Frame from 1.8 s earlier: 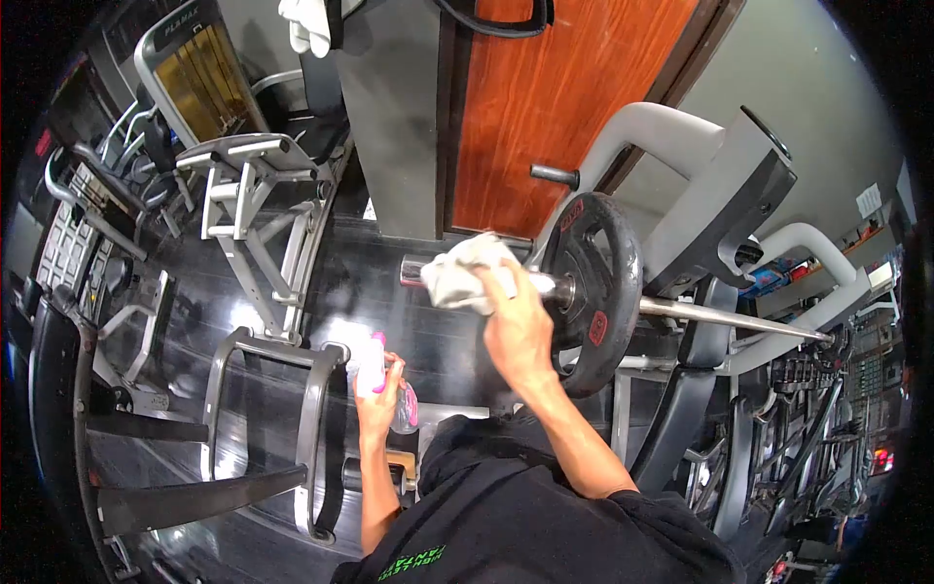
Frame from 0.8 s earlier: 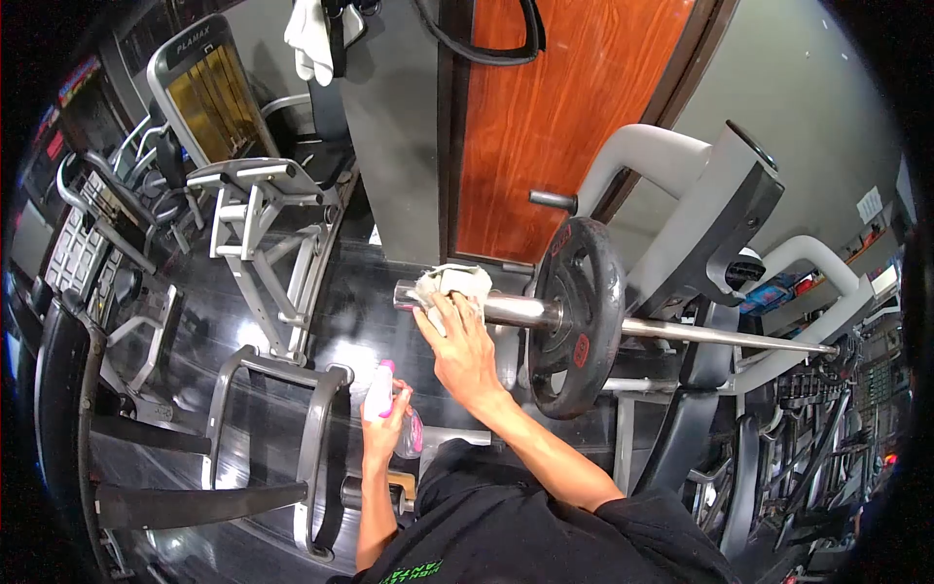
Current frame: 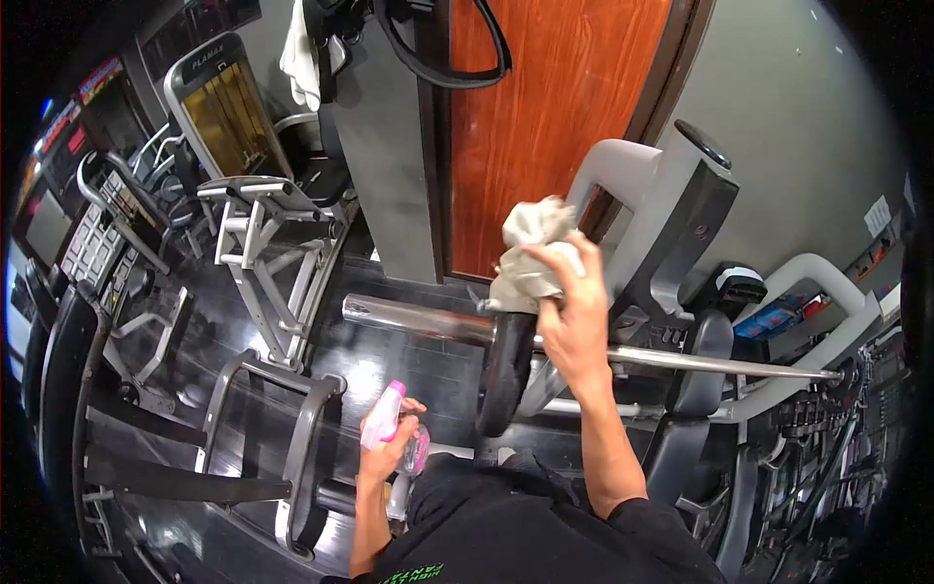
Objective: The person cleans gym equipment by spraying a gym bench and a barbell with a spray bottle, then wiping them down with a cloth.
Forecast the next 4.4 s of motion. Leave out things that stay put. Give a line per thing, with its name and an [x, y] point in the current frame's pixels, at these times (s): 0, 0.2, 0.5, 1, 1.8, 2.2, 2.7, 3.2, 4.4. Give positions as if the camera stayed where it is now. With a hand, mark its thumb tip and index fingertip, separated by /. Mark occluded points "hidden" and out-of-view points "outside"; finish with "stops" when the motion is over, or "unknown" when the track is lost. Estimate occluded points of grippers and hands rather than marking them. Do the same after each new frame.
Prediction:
white cleaning cloth: [531, 251] [520, 269] [519, 304] [545, 417] [518, 314] [539, 415] [517, 310] [575, 364] [573, 351]
pink and clear spray bottle: [395, 429] [424, 442] [435, 468] [447, 483] [459, 484] [446, 482] [446, 491] [458, 481] [515, 475]
left hand: [414, 419]/[411, 409] [443, 432]/[439, 419] [452, 454]/[444, 443] [461, 468]/[450, 458] [476, 470]/[465, 461] [459, 464]/[450, 459] [457, 475]/[449, 468] [476, 466]/[466, 458] [547, 469]/[542, 451]
right hand: [552, 296]/[533, 247] [531, 317]/[508, 289] [521, 362]/[503, 343] [565, 404]/[543, 380] [522, 363]/[505, 341] [541, 400]/[530, 374] [519, 334]/[512, 313] [572, 352]/[573, 327] [568, 349]/[574, 319]

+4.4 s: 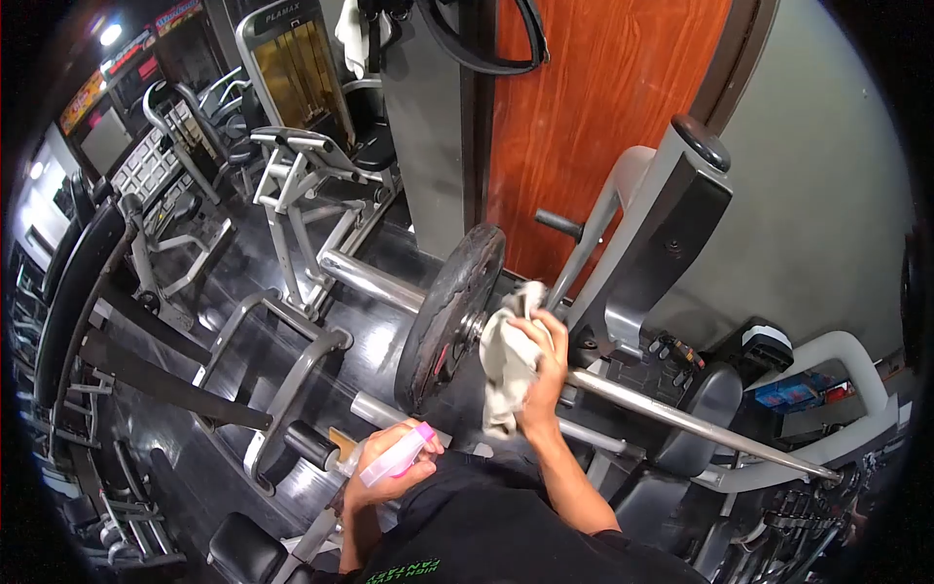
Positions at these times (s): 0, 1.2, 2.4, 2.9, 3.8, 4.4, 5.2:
white cleaning cloth: [509, 356] [509, 362] [666, 416] [590, 390] [590, 393] [628, 373] [614, 390]
pink and clear spray bottle: [398, 458] [424, 478] [479, 514] [569, 498] [583, 509] [577, 504] [584, 497]
left hand: [436, 467]/[434, 447] [455, 488]/[453, 472] [509, 518]/[505, 500] [592, 494]/[585, 481] [603, 502]/[595, 491] [600, 495]/[592, 485] [604, 486]/[597, 476]
right hand: [507, 353]/[516, 322] [521, 392]/[500, 363] [646, 395]/[664, 369] [594, 395]/[599, 357] [607, 406]/[594, 384] [641, 399]/[636, 369] [637, 412]/[622, 386]

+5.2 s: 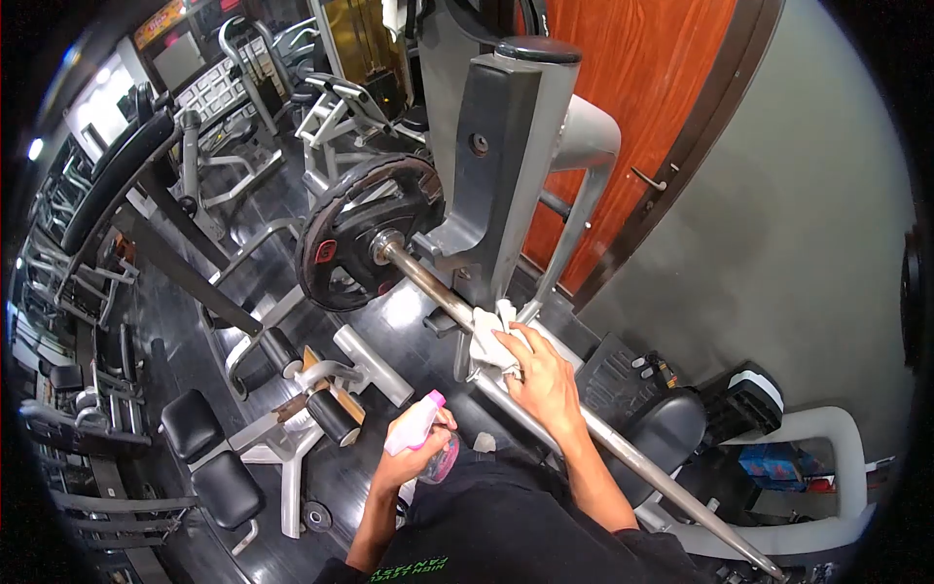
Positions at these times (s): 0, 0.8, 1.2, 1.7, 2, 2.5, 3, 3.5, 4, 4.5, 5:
white cleaning cloth: [493, 337] [500, 337] [501, 351] [510, 351] [521, 365] [547, 297] [576, 109] [533, 231] [549, 153] [542, 175] [576, 120]
pink and clear spray bottle: [423, 435] [416, 427] [404, 417] [481, 358] [518, 310] [493, 323] [455, 358] [512, 391] [487, 405] [418, 400] [453, 387]
left hand: [449, 435]/[447, 421] [451, 420]/[441, 408] [435, 417]/[427, 401] [511, 337]/[497, 321] [548, 283]/[534, 276] [526, 303]/[514, 288] [488, 338]/[477, 329] [540, 393]/[537, 379] [518, 402]/[516, 390] [440, 387]/[431, 378] [479, 377]/[470, 367]
right hand: [519, 375]/[502, 334] [524, 371]/[516, 329] [539, 392]/[503, 363] [531, 389]/[499, 359] [530, 392]/[504, 360] [556, 321]/[562, 282] [565, 144]/[579, 95] [518, 251]/[530, 224] [534, 177]/[550, 138] [528, 202]/[545, 164] [548, 131]/[582, 88]

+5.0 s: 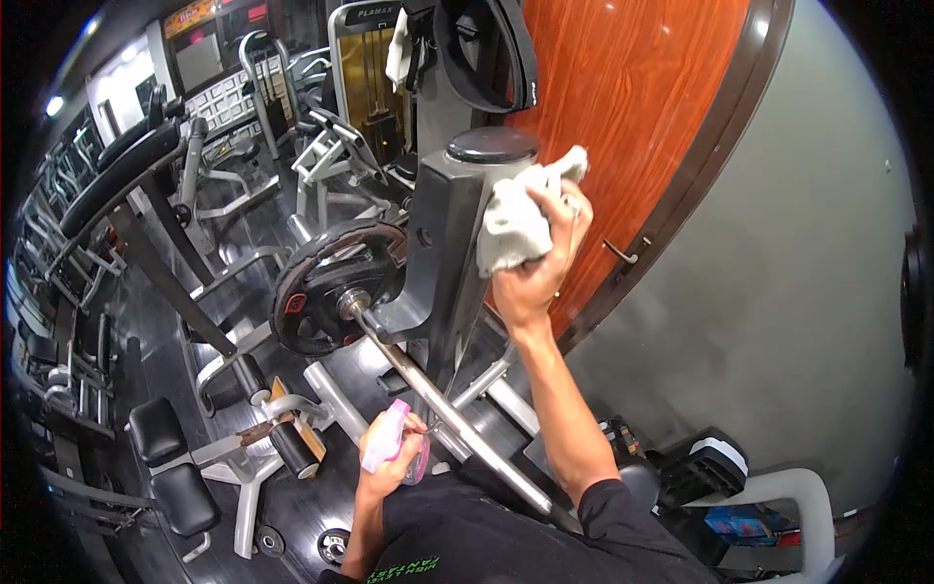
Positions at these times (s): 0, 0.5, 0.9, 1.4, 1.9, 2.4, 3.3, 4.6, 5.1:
white cleaning cloth: [521, 218] [497, 272] [502, 175] [536, 194] [464, 339] [470, 248] [513, 246] [516, 273] [532, 224]
pink and clear spray bottle: [395, 444] [407, 427] [413, 429] [426, 432] [416, 428] [411, 424] [426, 423] [453, 389] [463, 387]
left hand: [420, 438]/[412, 428] [441, 422]/[434, 409] [447, 429]/[433, 412] [463, 431]/[449, 415] [448, 428]/[436, 415] [437, 421]/[426, 407] [462, 423]/[450, 411] [487, 395]/[476, 372] [499, 391]/[490, 369]
right hand: [495, 226]/[530, 188] [466, 289]/[489, 264] [462, 212]/[482, 177] [491, 225]/[529, 188] [460, 375]/[449, 346] [443, 296]/[449, 264] [486, 284]/[504, 242] [497, 293]/[505, 265] [521, 241]/[531, 212]

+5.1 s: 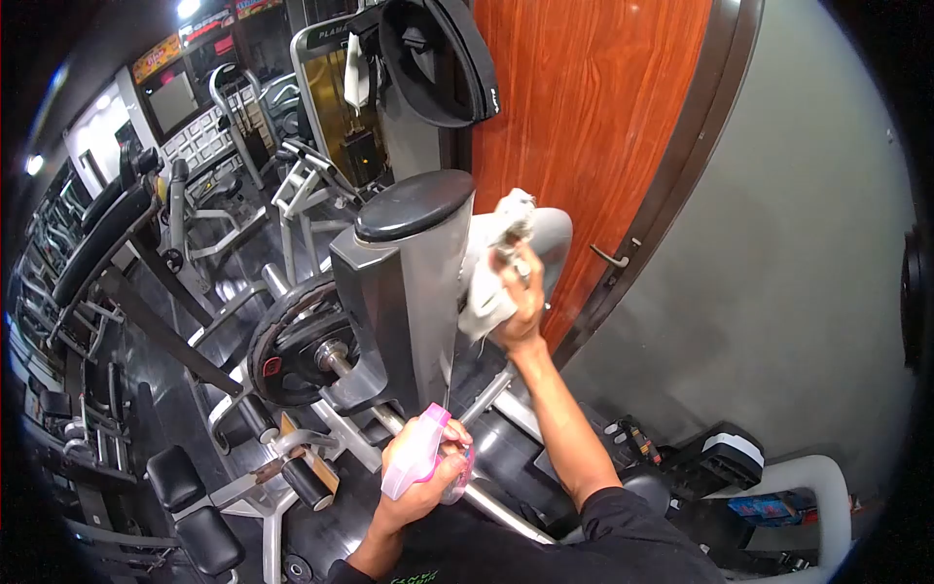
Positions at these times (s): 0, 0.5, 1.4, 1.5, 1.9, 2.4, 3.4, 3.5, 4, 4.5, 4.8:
white cleaning cloth: [493, 263] [540, 370] [568, 421] [567, 387] [474, 267] [497, 266] [572, 236] [575, 233] [562, 250] [456, 350] [438, 409]
pink and clear spray bottle: [426, 456] [446, 438] [498, 437] [502, 438] [500, 470] [510, 482] [463, 494] [468, 496] [474, 498] [428, 541] [409, 547]
left hand: [464, 457]/[453, 434] [475, 427]/[462, 408] [519, 419]/[512, 408] [521, 420]/[514, 409] [514, 448]/[506, 437] [525, 464]/[514, 452] [476, 480]/[460, 466] [484, 481]/[468, 466] [491, 486]/[478, 473] [442, 531]/[425, 518] [418, 535]/[404, 525]
right hand: [484, 282]/[489, 251] [550, 374]/[547, 364] [572, 420]/[570, 412] [573, 387]/[572, 377] [464, 303]/[461, 285] [494, 305]/[482, 279] [570, 244]/[575, 227] [568, 242]/[579, 225] [544, 271]/[559, 249] [457, 381]/[460, 347] [456, 440]/[440, 418]

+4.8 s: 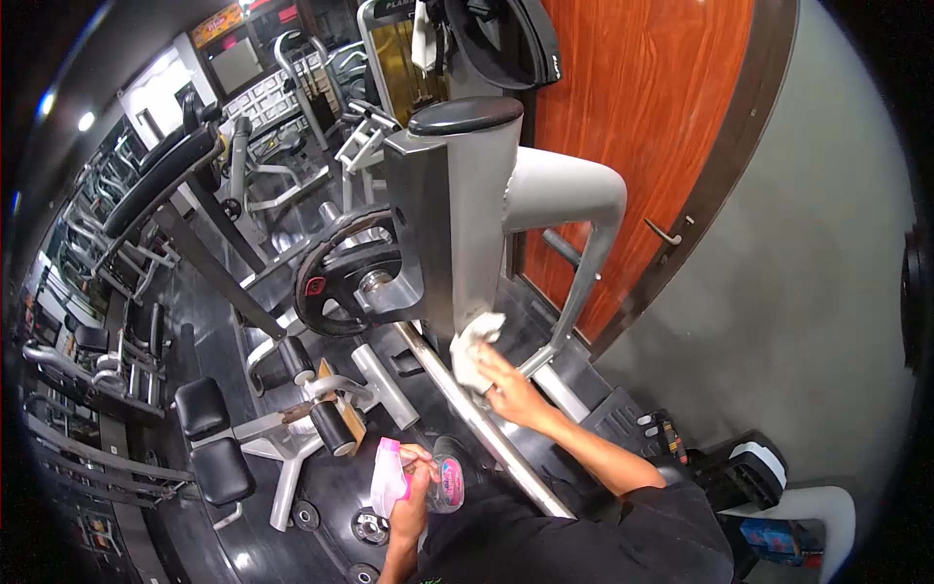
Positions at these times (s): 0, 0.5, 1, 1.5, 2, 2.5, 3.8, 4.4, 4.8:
white cleaning cloth: [473, 350] [536, 260] [477, 351] [519, 171] [467, 97] [409, 148] [210, 296] [292, 351] [277, 314]
pink and clear spray bottle: [412, 479] [411, 488] [407, 490] [405, 499] [400, 494] [382, 498] [225, 438] [218, 400] [224, 366]
left hand: [424, 467]/[412, 454] [427, 475]/[414, 463] [422, 476]/[408, 464] [421, 485]/[408, 473] [414, 480]/[402, 469] [396, 484]/[387, 476] [229, 423]/[222, 416] [221, 386]/[220, 382] [228, 352]/[228, 348]
right hand: [486, 386]/[473, 360] [526, 308]/[537, 269] [490, 388]/[468, 369] [512, 226]/[517, 181] [466, 85]/[454, 70] [399, 109]/[387, 80] [200, 274]/[191, 260] [305, 338]/[299, 337] [292, 303]/[283, 304]

